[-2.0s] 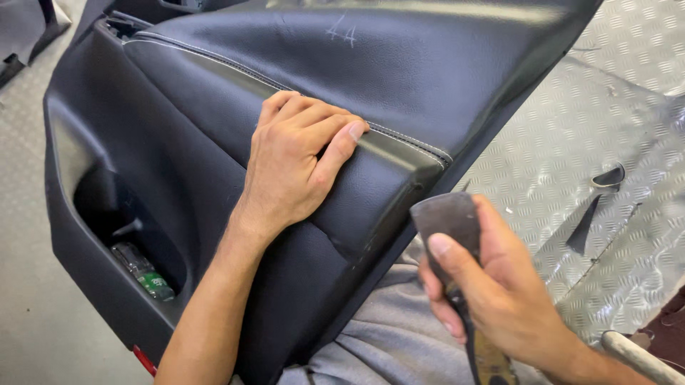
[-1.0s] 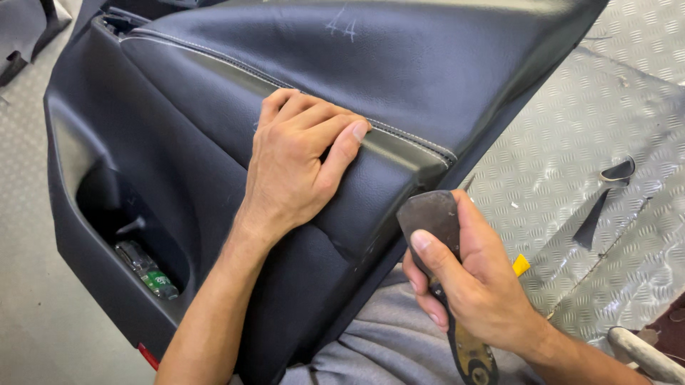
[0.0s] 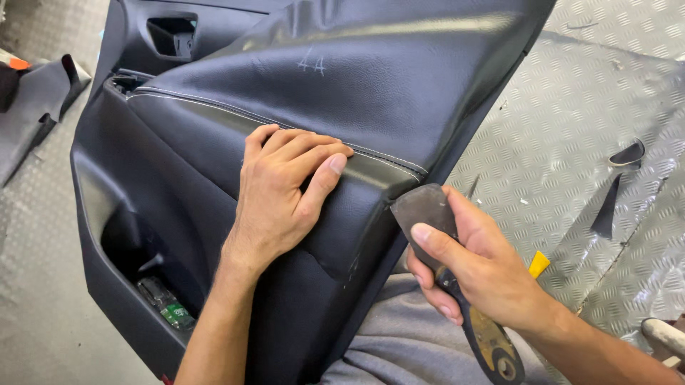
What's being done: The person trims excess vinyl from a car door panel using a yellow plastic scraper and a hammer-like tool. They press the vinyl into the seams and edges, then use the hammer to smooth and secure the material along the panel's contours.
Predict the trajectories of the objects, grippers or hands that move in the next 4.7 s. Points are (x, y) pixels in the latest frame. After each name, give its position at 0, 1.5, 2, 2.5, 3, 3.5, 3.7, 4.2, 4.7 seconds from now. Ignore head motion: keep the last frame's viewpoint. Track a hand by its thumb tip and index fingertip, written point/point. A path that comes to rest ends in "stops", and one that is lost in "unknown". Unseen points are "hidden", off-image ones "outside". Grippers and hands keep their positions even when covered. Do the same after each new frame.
metal putty knife with black and yellow handle: (452, 281) (451, 280) (441, 283) (424, 289) (430, 291) (452, 285) (455, 269) (442, 270) (452, 242)
left hand: (342, 158)/(346, 153) (381, 212)/(375, 176) (370, 185)/(373, 162) (368, 178)/(371, 163) (366, 177)/(370, 163) (368, 182)/(370, 162) (371, 187)/(369, 164) (383, 204)/(376, 167) (386, 226)/(387, 179)
right hand: (420, 228)/(407, 215) (427, 236)/(416, 221) (419, 233)/(407, 218) (402, 227)/(396, 219) (402, 232)/(397, 224) (430, 240)/(421, 224) (428, 231)/(422, 223) (420, 232)/(414, 218) (424, 227)/(420, 210)

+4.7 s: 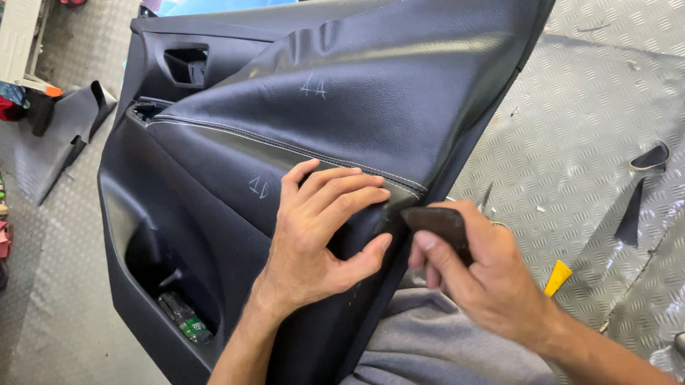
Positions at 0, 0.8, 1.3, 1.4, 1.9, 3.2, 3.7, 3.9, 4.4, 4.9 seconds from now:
metal putty knife with black and yellow handle: (451, 255) (439, 268) (435, 271) (436, 271) (429, 282) (434, 294) (441, 295) (443, 295) (426, 295) (433, 286)
left hand: (384, 240)/(381, 196) (385, 242)/(383, 201) (383, 245)/(382, 203) (383, 246)/(382, 204) (385, 248)/(383, 206) (384, 247)/(383, 204) (384, 249)/(385, 204) (384, 247)/(385, 203) (383, 249)/(384, 206) (381, 260)/(387, 211)
right hand: (423, 240)/(418, 223) (411, 248)/(409, 238) (404, 244)/(405, 238) (404, 243)/(404, 237) (407, 219)/(398, 238) (409, 219)/(399, 241) (414, 214)/(420, 256) (414, 214)/(417, 253) (400, 231)/(396, 244) (406, 223)/(405, 241)

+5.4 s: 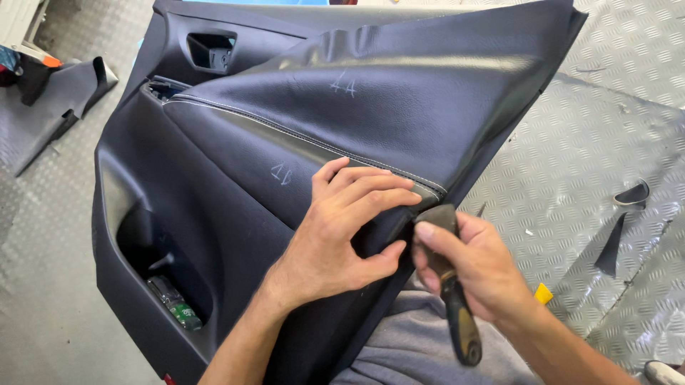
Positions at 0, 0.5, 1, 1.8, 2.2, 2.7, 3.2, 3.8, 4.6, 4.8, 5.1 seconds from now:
metal putty knife with black and yellow handle: (448, 281) (432, 293) (442, 287) (429, 290) (429, 293) (426, 289) (434, 276) (451, 270) (450, 280) (448, 285) (440, 286)
left hand: (400, 248)/(412, 201) (398, 260)/(415, 207) (388, 252)/(408, 205) (390, 252)/(406, 210) (390, 251)/(406, 211) (390, 250)/(405, 210) (388, 250)/(402, 210) (396, 250)/(405, 223) (390, 237)/(398, 218) (377, 197)/(382, 172) (378, 191)/(382, 173)

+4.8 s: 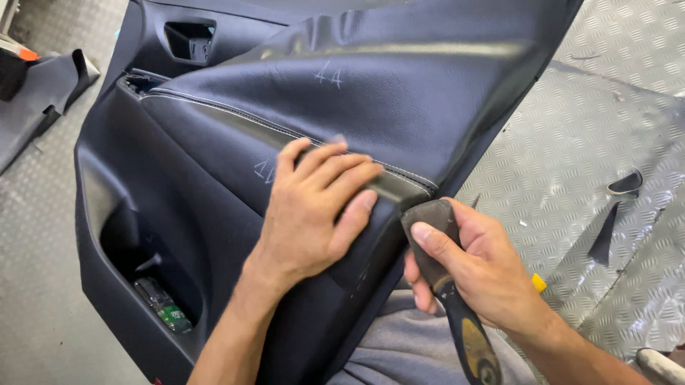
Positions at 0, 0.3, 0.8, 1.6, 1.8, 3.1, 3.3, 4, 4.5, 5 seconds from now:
metal putty knife with black and yellow handle: (446, 290) (439, 292) (430, 296) (450, 301) (444, 298) (441, 292) (435, 290) (428, 288) (437, 279) (447, 281)
left hand: (372, 200)/(377, 174) (374, 194)/(377, 175) (373, 194)/(377, 178) (376, 192)/(381, 174) (376, 192)/(382, 175) (378, 196)/(382, 175) (378, 196)/(382, 175) (375, 196)/(376, 175) (374, 196)/(378, 175) (403, 246)/(399, 224)
right hand: (422, 228)/(412, 235) (415, 226)/(407, 233) (411, 227)/(409, 236) (432, 240)/(422, 242) (423, 236)/(414, 241) (424, 236)/(417, 238) (413, 231)/(409, 237) (413, 222)/(406, 242) (431, 222)/(429, 246) (428, 233)/(426, 240)

